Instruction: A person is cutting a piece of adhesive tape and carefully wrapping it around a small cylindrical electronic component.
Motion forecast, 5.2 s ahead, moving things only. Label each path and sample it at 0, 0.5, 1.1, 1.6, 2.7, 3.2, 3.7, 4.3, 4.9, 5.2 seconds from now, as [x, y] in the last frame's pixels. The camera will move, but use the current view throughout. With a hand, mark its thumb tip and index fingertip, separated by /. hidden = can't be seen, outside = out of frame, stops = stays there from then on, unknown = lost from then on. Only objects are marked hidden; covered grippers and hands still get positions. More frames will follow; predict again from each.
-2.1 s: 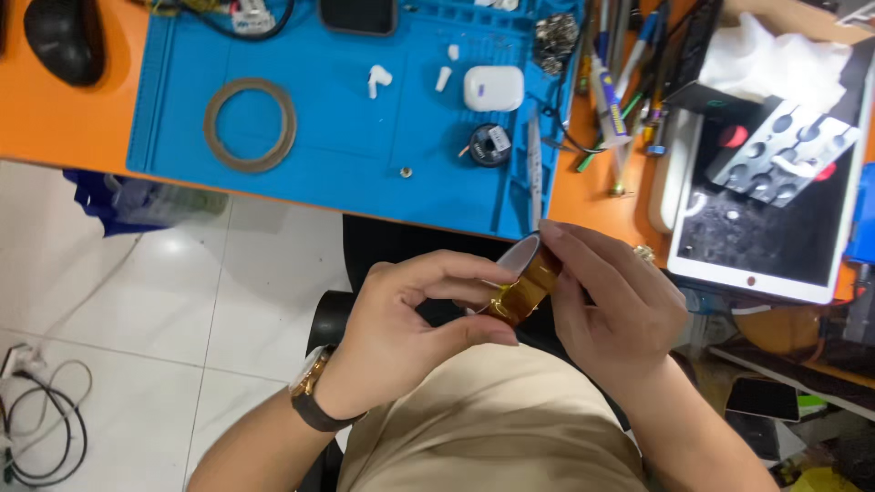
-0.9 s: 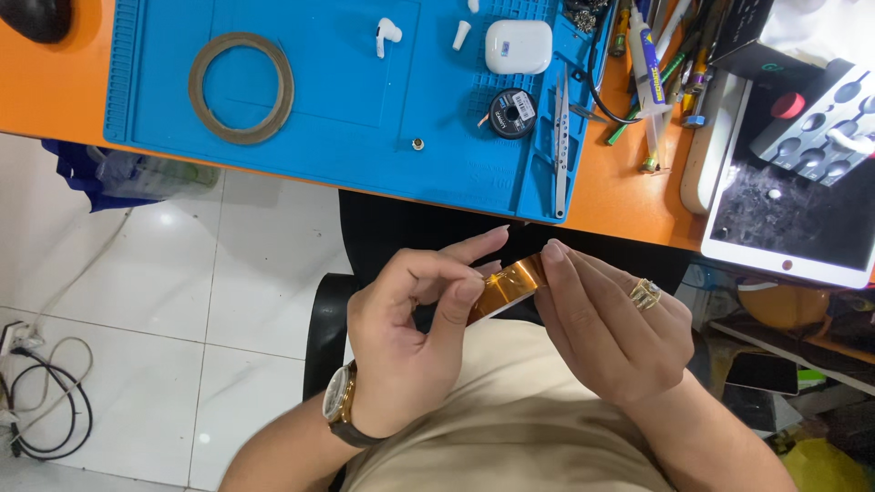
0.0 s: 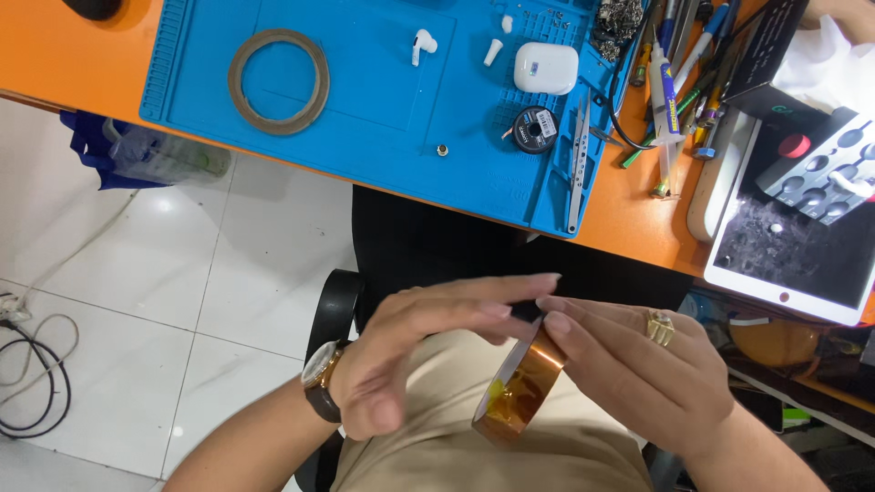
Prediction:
amber tape roll: [521, 383] [532, 359] [525, 315] [492, 327] [475, 352] [428, 304] [429, 358] [485, 401] [505, 409] [489, 401]
black-handled scissors: hidden hidden hidden hidden hidden hidden hidden [612, 476] [536, 382] [535, 376]
left hand: [389, 407]/[505, 320] [493, 360]/[511, 355] [470, 330]/[478, 337] [457, 310]/[452, 334] [482, 375]/[461, 311] [423, 326]/[382, 243] [432, 372]/[424, 274] [493, 415]/[485, 321] [514, 410]/[506, 317] [496, 416]/[487, 323]
right hand: [548, 338]/[558, 322] [561, 327]/[566, 309] [565, 320]/[579, 296] [494, 377]/[498, 373] outside unknown

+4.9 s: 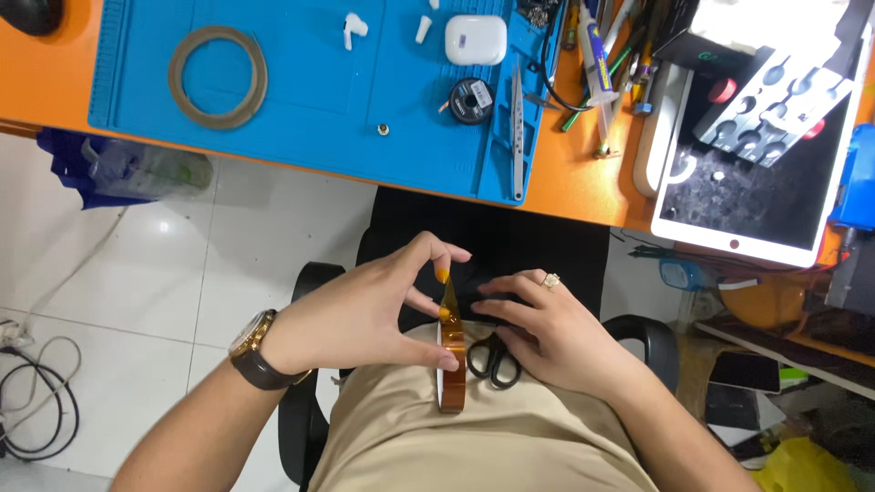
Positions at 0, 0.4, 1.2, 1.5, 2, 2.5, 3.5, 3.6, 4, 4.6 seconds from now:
amber tape roll: [451, 364] [435, 357] [456, 311] [508, 268] [472, 217] [434, 199] [341, 146] [322, 143] [251, 124] [314, 136]
black-handled scissors: [495, 342] [492, 334] [558, 328] [580, 309] [483, 260] [449, 250] [331, 137] [308, 124] [291, 47] [421, 98]
left hand: [459, 364]/[450, 275] [441, 371]/[431, 282] [454, 270]/[429, 247] [407, 264]/[393, 236] [353, 237]/[407, 267] [364, 253]/[373, 229] [316, 243]/[322, 243] [307, 235]/[312, 237] [288, 237]/[284, 244] [333, 253]/[339, 255]
right hand: [502, 324]/[476, 311] [502, 364]/[485, 366] [513, 392]/[532, 317] [529, 316]/[536, 289] [534, 240]/[493, 251] [504, 204]/[444, 230] [383, 130]/[386, 124] [355, 135]/[359, 124] [274, 110]/[285, 80] [340, 169]/[375, 158]

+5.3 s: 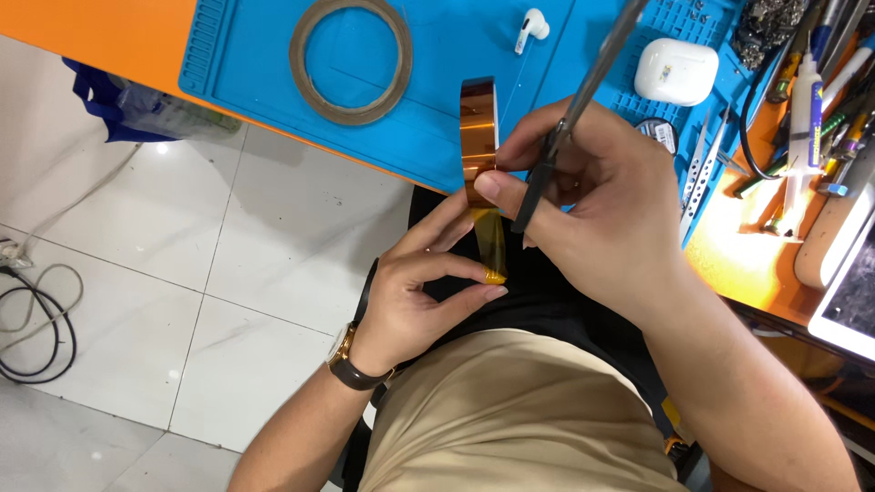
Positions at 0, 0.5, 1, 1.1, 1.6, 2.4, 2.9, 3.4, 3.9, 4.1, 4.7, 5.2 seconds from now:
amber tape roll: [479, 142] [449, 181] [489, 224] [470, 252] [529, 376] [564, 361] [625, 441] [603, 414] [593, 412] [592, 411] [574, 414] [247, 76]
black-handled scissors: [562, 133] [660, 241] [628, 270] [680, 312] [542, 363] outside outside outside outside outside [737, 457] [836, 214]
wider piece of amber tape: hidden hidden hidden hidden hidden hidden hidden hidden hidden hidden outside [348, 98]
left hand: [500, 287]/[496, 279] [511, 295]/[506, 292] [507, 348]/[491, 342] [477, 372]/[479, 339] outside/[535, 457] outside/[561, 466] outside [578, 491]/[590, 457] outside/[581, 382] outside/[580, 386] [546, 461]/outside [281, 135]/[318, 167]
right hand: [482, 178]/[505, 155] [560, 261]/[583, 259] [584, 324]/[579, 275] [610, 349]/[607, 294] [518, 359]/[519, 354] outside outside outside outside outside outside [655, 285]/[684, 243]

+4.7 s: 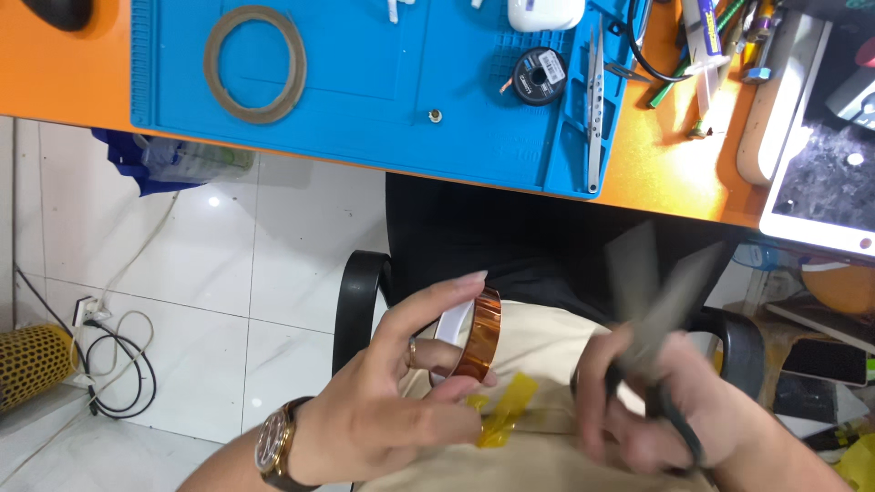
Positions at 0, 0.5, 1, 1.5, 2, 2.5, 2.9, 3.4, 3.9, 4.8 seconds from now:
amber tape roll: [468, 336] [82, 81] [111, 36] stops
black-handled scissors: [645, 358] [595, 79] [651, 195] [738, 129] outside outside outside [641, 279] [564, 320] [554, 297]
wider piece of amber tape: [506, 410] [185, 86] [288, 122] [506, 250] [590, 228] [558, 233] [543, 225] [510, 198] [550, 219] [534, 218]
left hand: [467, 391]/[480, 436] [149, 129]/[169, 145] [306, 171]/[299, 150] [479, 279]/[485, 272] [459, 209]/[505, 224] [538, 221]/[546, 193] [535, 226]/[535, 215] [496, 214]/[485, 198] [536, 256]/[526, 230] [532, 248]/[518, 224]
right hand: [622, 427]/[608, 426] [470, 189]/[498, 147] [512, 241]/[547, 220] [528, 208]/[591, 184] [676, 184]/[761, 221] [613, 198]/[707, 191] [604, 178]/[700, 165] [617, 378]/[584, 294] [548, 408]/[543, 348] [525, 383]/[532, 337]

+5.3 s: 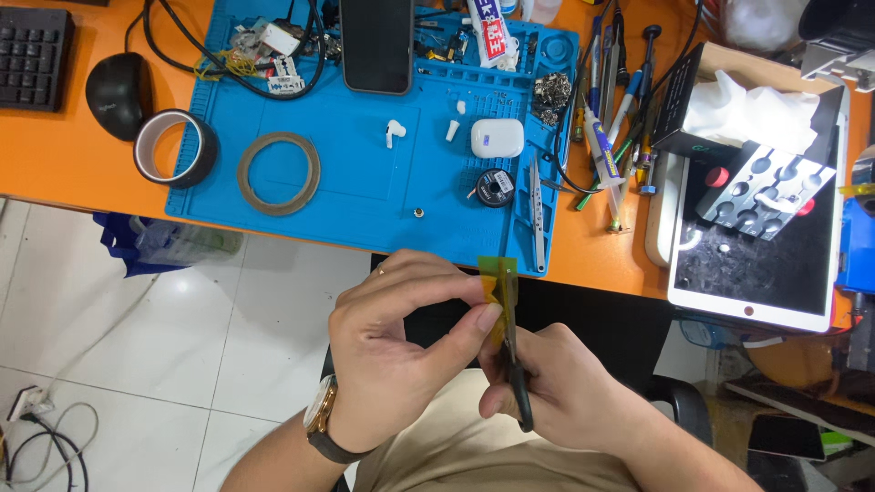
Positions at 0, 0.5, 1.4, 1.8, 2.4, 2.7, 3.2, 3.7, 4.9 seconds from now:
black-handled scissors: [511, 348] [509, 349] [511, 346] [505, 363] [558, 394] [560, 400] [543, 365] [538, 350] [564, 344]
wider piece of amber tape: [494, 287] [499, 290] [494, 288] [478, 272] [497, 299] [502, 306] [526, 320] [524, 323] [401, 232]
left hand: [494, 304]/[483, 291] [496, 307]/[486, 292] [495, 305]/[485, 292] [484, 302]/[471, 289] [499, 321]/[487, 307] [501, 322]/[490, 309] [524, 337]/[516, 326] [523, 340]/[517, 331] [408, 256]/[401, 233]
right hand: [480, 404]/[495, 381] [475, 396]/[492, 386] [483, 402]/[495, 385] [501, 438]/[492, 396] [570, 472]/[539, 429] [581, 477]/[542, 435] [542, 439]/[528, 410] [530, 417]/[521, 404] [554, 408]/[529, 381]

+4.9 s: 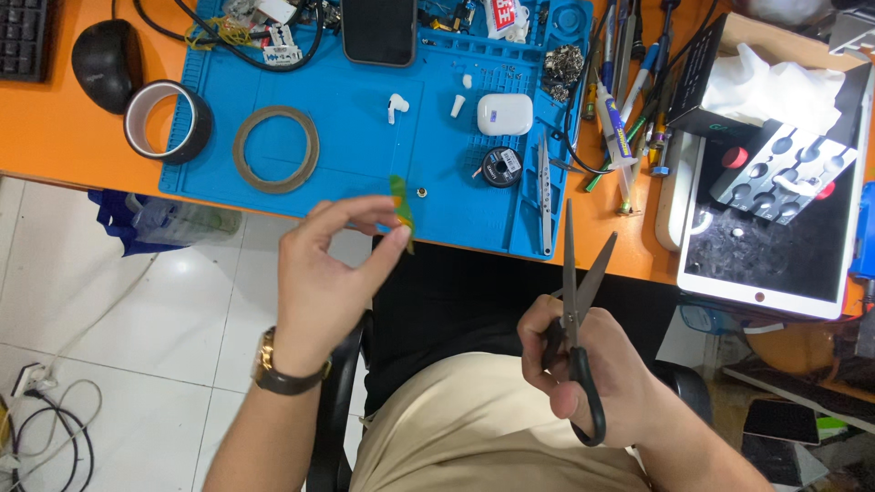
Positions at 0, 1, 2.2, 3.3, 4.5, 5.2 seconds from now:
black-handled scissors: [571, 328] [567, 356] [569, 376] [283, 107] [312, 130] [312, 130]
wider piece of amber tape: [402, 210] [417, 236] hidden [450, 315] stops
narrow strip of amber tape: hidden [539, 336] [539, 371] [182, 323] [466, 360] [565, 330]
left hand: [409, 236]/[402, 213] [421, 256]/[399, 201] [524, 369]/[521, 288] [176, 303]/[81, 265] [478, 339]/[428, 287] [439, 207]/[442, 199]
right hand: [562, 394]/[533, 366] [641, 418]/[547, 426] [646, 433]/[555, 445] [327, 141]/[297, 86] [480, 330]/[481, 338] [579, 320]/[604, 308]

